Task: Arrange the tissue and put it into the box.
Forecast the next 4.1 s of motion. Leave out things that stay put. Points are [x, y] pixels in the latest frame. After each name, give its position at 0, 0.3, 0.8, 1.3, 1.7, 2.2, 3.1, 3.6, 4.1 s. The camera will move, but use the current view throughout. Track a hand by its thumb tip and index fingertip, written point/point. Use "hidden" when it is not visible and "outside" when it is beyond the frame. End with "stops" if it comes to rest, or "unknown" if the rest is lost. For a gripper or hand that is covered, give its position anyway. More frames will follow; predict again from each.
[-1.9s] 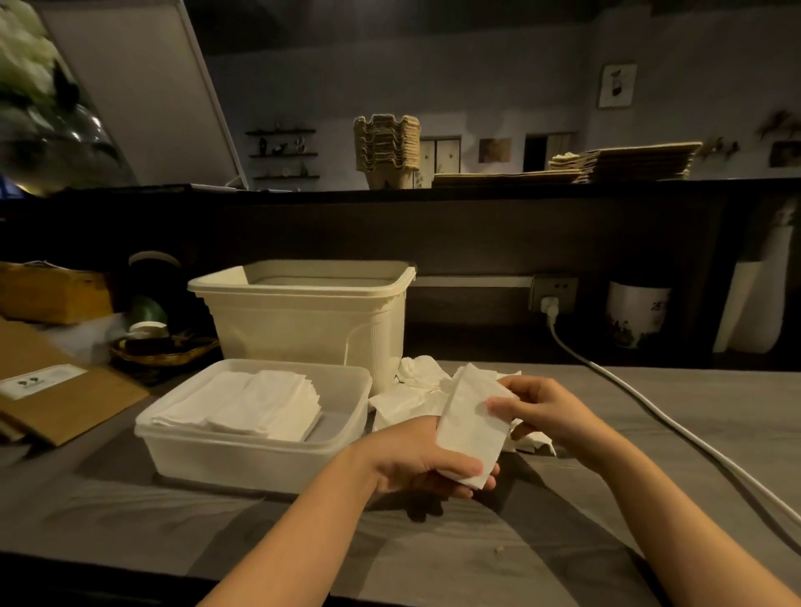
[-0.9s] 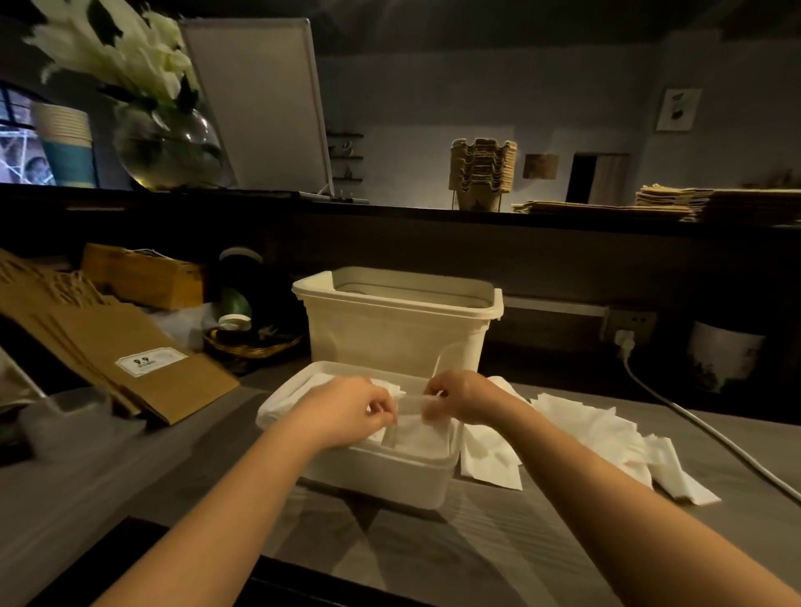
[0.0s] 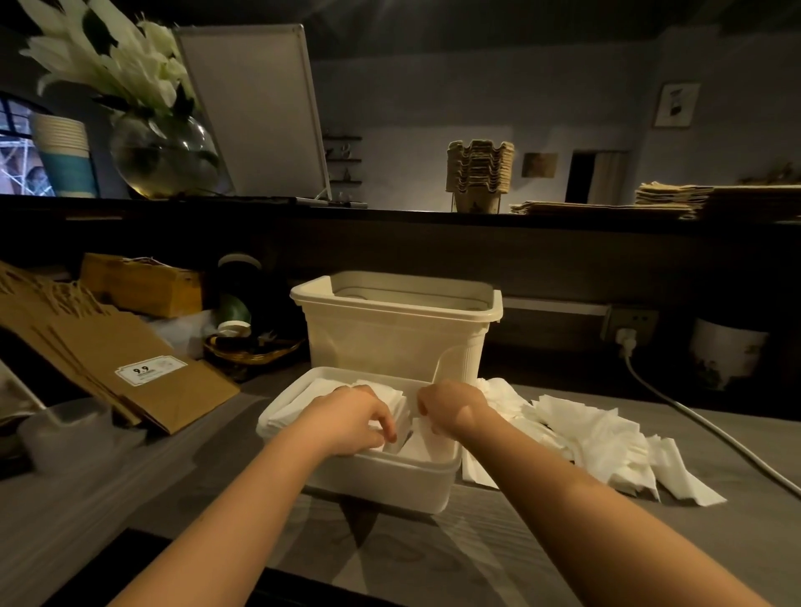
bunch of crumpled white tissues: [588, 434] [588, 434] [588, 434] [579, 429] [606, 427] [581, 440] [548, 392] [569, 411] [579, 414]
left hand: [383, 435]/[398, 438] [446, 408]/[453, 410] [548, 416]/[558, 403] [550, 410]/[557, 398] [595, 410]/[568, 381] [577, 440]/[571, 396] [530, 370]/[527, 360] [557, 393]/[565, 401] [551, 398]/[570, 400]
right hand: [431, 405]/[426, 404] [445, 369]/[443, 366] [624, 487]/[587, 406] [594, 446]/[573, 418] [603, 413]/[602, 406] [601, 411]/[597, 381] [604, 395]/[606, 364] [590, 414]/[584, 415] [606, 399]/[601, 391]

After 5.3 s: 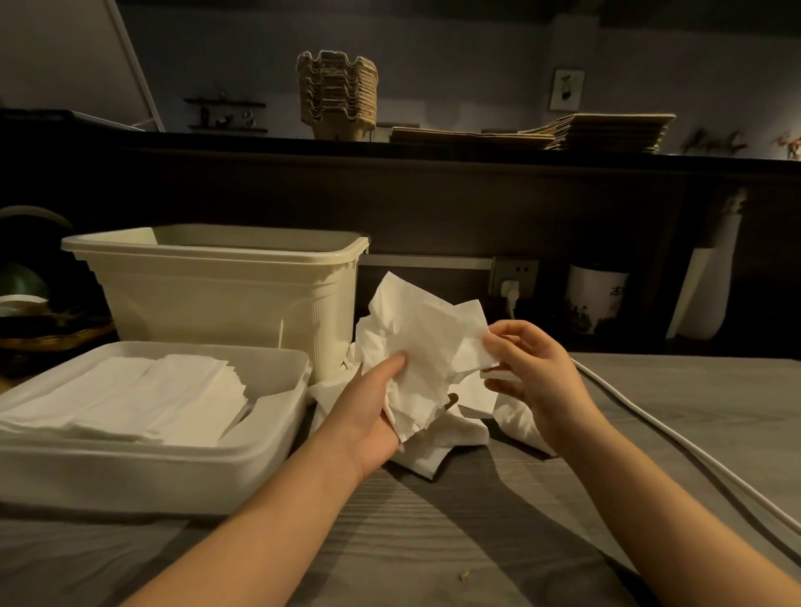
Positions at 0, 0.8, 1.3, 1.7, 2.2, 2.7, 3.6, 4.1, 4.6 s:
bunch of crumpled white tissues: [419, 350] [410, 355] [409, 352] [413, 335] [396, 335] [405, 339] [411, 340] [410, 338] [411, 348]
small stack of white tissues: [469, 335] [462, 340] [521, 338] [403, 521] [431, 412] [449, 381] [459, 370] [455, 375] [448, 366]
left hand: [416, 352]/[422, 343] [410, 353]/[419, 338] [417, 359]/[418, 342] [393, 376]/[379, 346] [410, 356]/[383, 338] [425, 355]/[400, 332] [426, 352]/[442, 351] [446, 376]/[436, 340] [433, 372]/[420, 337]
right hand: [482, 333]/[478, 332] [471, 348]/[469, 343] [521, 305]/[521, 293] [398, 444]/[390, 438] [436, 364]/[429, 365] [466, 349]/[470, 330] [488, 341]/[506, 351] [468, 343]/[484, 331] [464, 346]/[469, 346]

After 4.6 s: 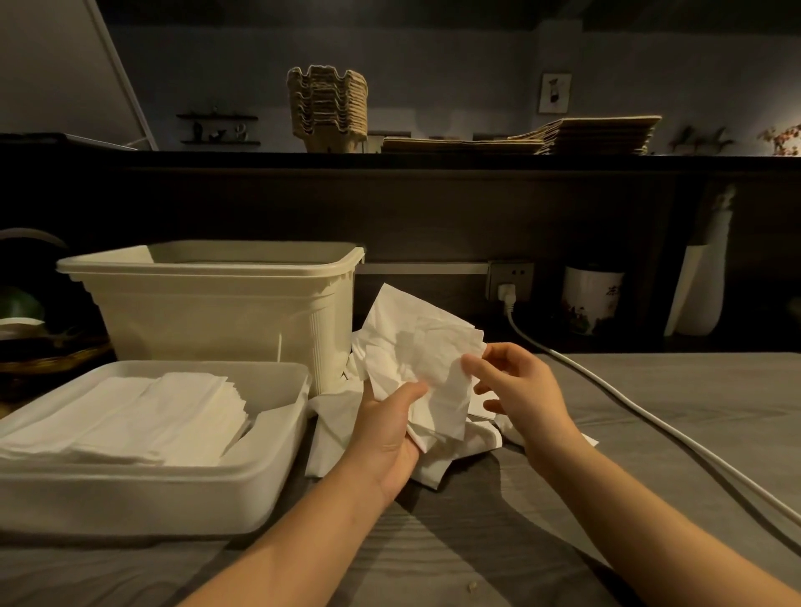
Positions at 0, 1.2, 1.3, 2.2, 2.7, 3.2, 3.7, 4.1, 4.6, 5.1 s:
bunch of crumpled white tissues: [411, 357] [410, 364] [408, 364] [431, 396] [429, 387] [425, 390] [421, 398] [379, 375] [476, 457] [469, 442]
small stack of white tissues: [448, 373] [502, 343] [521, 334] [481, 367] [525, 325] [543, 310] [573, 311] [579, 312] [560, 303] [529, 356]
left hand: [434, 380]/[419, 345] [413, 355]/[420, 355] [411, 354]/[415, 352] [449, 392]/[434, 366] [440, 380]/[426, 363] [428, 376]/[419, 362] [419, 378]/[408, 367] [387, 357]/[375, 352] [497, 443]/[478, 396] [476, 397]/[470, 370]
right hand: [463, 353]/[468, 352] [507, 332]/[487, 323] [524, 324]/[500, 320] [476, 342]/[478, 317] [535, 309]/[526, 296] [559, 296]/[538, 283] [588, 292]/[552, 291] [599, 301]/[575, 294] [597, 292]/[549, 278] [555, 307]/[509, 304]

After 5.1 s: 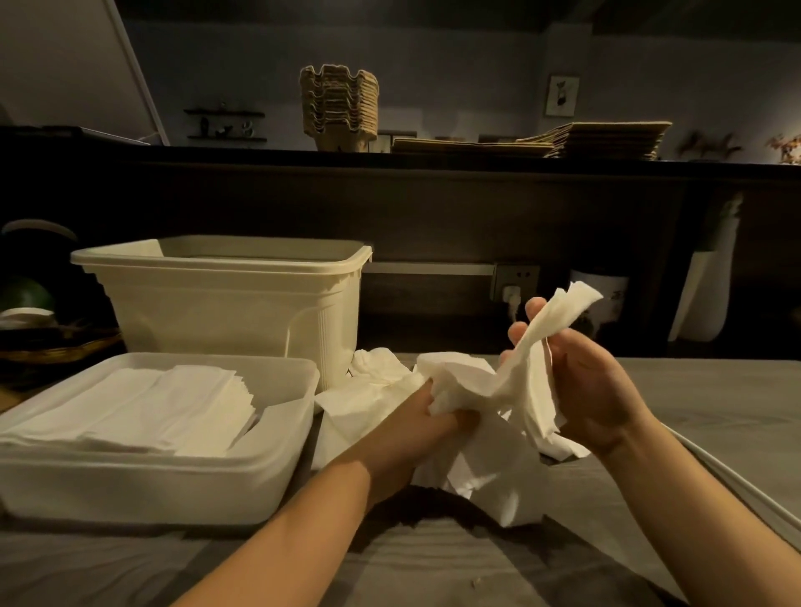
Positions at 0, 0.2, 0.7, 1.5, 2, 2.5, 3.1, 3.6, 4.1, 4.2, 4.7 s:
bunch of crumpled white tissues: [476, 441] [453, 402] [431, 376] [436, 403] stops
small stack of white tissues: [538, 357] [526, 368] [482, 395] [509, 347] [558, 334] [481, 376] [456, 378] [454, 383] [478, 358] [474, 354] [458, 351]
left hand: [482, 397]/[477, 370] [469, 369]/[456, 341] [454, 362]/[442, 337] [484, 399]/[473, 356] [471, 386]/[475, 390] [420, 357]/[444, 347] [417, 343]/[434, 333] [415, 333]/[442, 328] [493, 414]/[448, 314] [478, 399]/[443, 310] [396, 339]/[408, 327]
right hand: [565, 310]/[519, 306] [540, 354]/[507, 329] [474, 374]/[456, 367] [530, 308]/[491, 304] [590, 284]/[565, 280] [479, 350]/[457, 348] [460, 355]/[437, 349] [460, 355]/[435, 343] [482, 337]/[491, 307] [485, 338]/[496, 306] [470, 357]/[468, 334]

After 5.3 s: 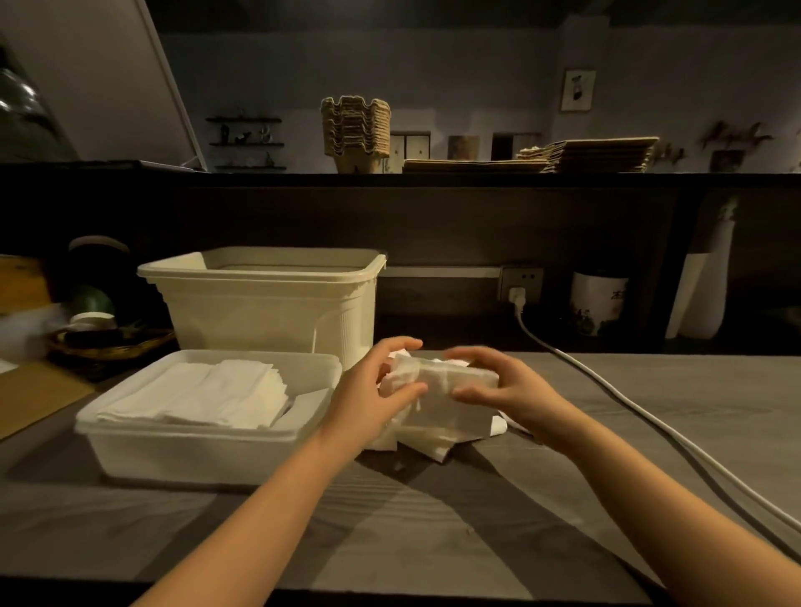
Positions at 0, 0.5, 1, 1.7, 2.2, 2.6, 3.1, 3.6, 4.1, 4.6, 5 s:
small stack of white tissues: [442, 395] [454, 444] [459, 436] [461, 442] [459, 444] [458, 442] [458, 443] [457, 445] [461, 447] [460, 444] [454, 434]
left hand: [428, 380]/[426, 340] [448, 453]/[432, 372] [412, 411]/[419, 408] [423, 417]/[427, 420] [414, 400]/[427, 401] [422, 450]/[413, 425] [413, 420]/[414, 414] [418, 413]/[426, 394] [452, 440]/[437, 410] [438, 439]/[434, 406] [421, 414]/[428, 398]
right hand: [445, 391]/[440, 354] [460, 447]/[456, 406] [485, 427]/[479, 414] [474, 442]/[471, 419] [473, 431]/[470, 414] [477, 429]/[462, 404] [485, 424]/[475, 428] [482, 426]/[471, 412] [476, 436]/[475, 422] [473, 438]/[474, 421] [485, 437]/[483, 422]

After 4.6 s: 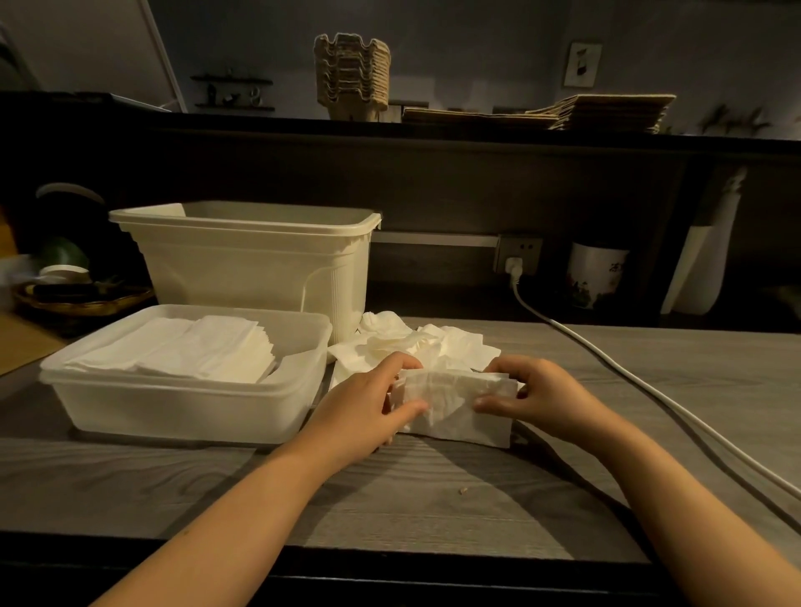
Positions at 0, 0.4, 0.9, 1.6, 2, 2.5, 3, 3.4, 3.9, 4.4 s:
bunch of crumpled white tissues: [434, 352] [434, 352] [434, 352] [434, 352] [448, 367] [427, 326] [429, 324] [449, 338] [449, 337] [422, 325]
small stack of white tissues: [454, 405] [448, 396] [451, 389] [539, 338] [538, 345] [534, 342] [530, 336] [498, 352] [487, 375] [531, 332]
left hand: [431, 400]/[428, 367] [415, 374]/[423, 358] [432, 395]/[431, 386] [432, 313]/[432, 313] [467, 402]/[448, 358] [410, 311]/[401, 309] [412, 308]/[405, 312] [453, 344]/[443, 338] [452, 342]/[450, 295] [433, 312]/[420, 312]
right hand: [467, 400]/[469, 383] [480, 399]/[478, 385] [474, 380]/[468, 380] [531, 332]/[528, 327] [537, 334]/[539, 327] [527, 327]/[522, 324] [522, 323]/[511, 316] [488, 349]/[479, 335] [472, 366]/[469, 354] [526, 315]/[504, 306]

